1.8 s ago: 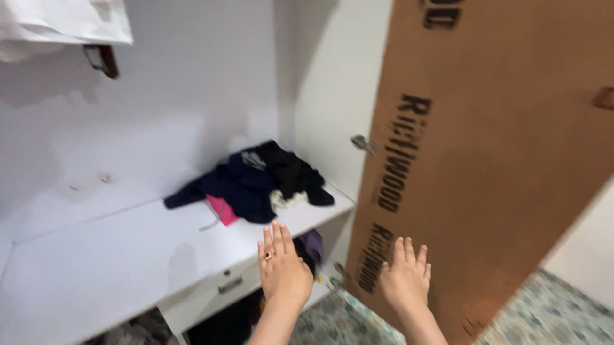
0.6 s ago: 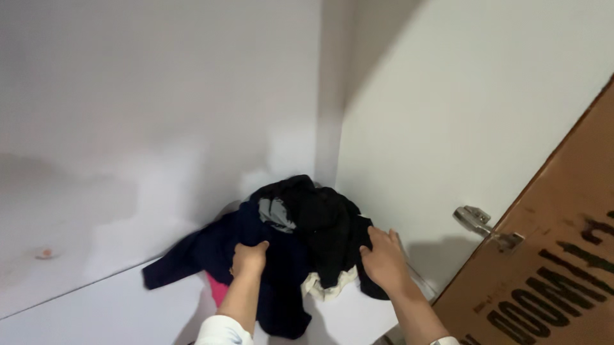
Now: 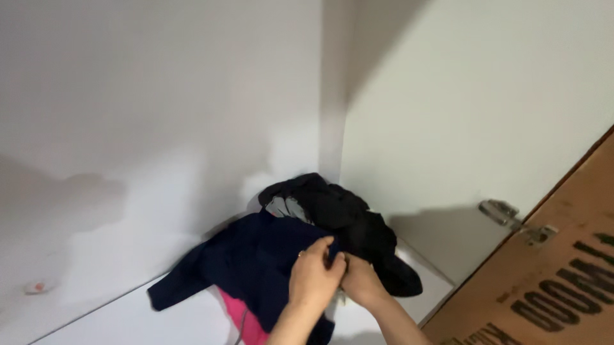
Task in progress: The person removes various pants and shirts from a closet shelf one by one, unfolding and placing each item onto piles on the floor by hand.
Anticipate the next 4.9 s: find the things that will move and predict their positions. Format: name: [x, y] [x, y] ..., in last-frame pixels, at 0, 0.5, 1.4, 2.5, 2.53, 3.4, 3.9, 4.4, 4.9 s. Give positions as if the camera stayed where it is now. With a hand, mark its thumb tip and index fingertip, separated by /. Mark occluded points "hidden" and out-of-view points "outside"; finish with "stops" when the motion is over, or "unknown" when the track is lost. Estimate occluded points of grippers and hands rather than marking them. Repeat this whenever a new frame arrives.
navy drawstring pants: [264, 259] [295, 285] outside hidden hidden hidden hidden hidden hidden
left hand: [339, 260]/[328, 242] [268, 313]/[256, 263] outside unknown
right hand: [335, 267]/[335, 254] [391, 276]/[377, 281] outside unknown

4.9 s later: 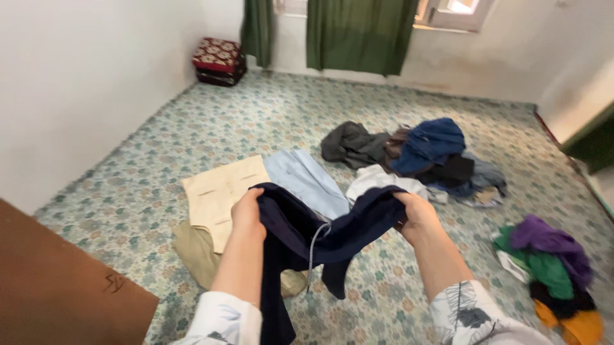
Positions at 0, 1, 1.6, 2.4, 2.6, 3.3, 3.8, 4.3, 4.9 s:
navy drawstring pants: [312, 244] [414, 206] [515, 163] [553, 122] [546, 115] [567, 109] outside outside outside
left hand: [262, 191]/[264, 192] [371, 149]/[376, 158] [473, 117]/[471, 127] [507, 83]/[508, 92] [505, 76]/[492, 84] [563, 72]/[551, 86] outside outside outside
right hand: [396, 195]/[392, 193] [489, 164]/[489, 162] [583, 133]/[582, 132] outside outside outside/[608, 91] outside outside outside

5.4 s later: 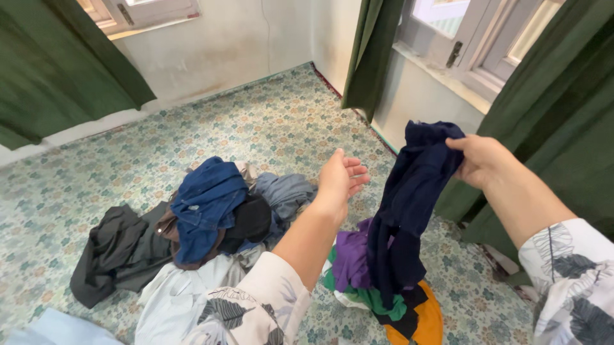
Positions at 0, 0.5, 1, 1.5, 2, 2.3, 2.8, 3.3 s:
navy drawstring pants: [408, 201] [396, 227] [405, 245] [418, 272] [409, 271] [403, 265] [393, 264] hidden
left hand: [339, 152]/[359, 163] [334, 157]/[352, 168] [324, 162]/[340, 173] [327, 165]/[339, 176] [323, 168]/[336, 179] [316, 174]/[331, 186] [295, 180]/[313, 188] [229, 207]/[252, 209]
right hand: [449, 140]/[443, 138] [439, 179]/[433, 181] [460, 203]/[460, 216] [454, 242]/[454, 251] [461, 264]/[459, 267] [444, 249]/[443, 252] [407, 208]/[405, 208] [328, 193]/[324, 192]

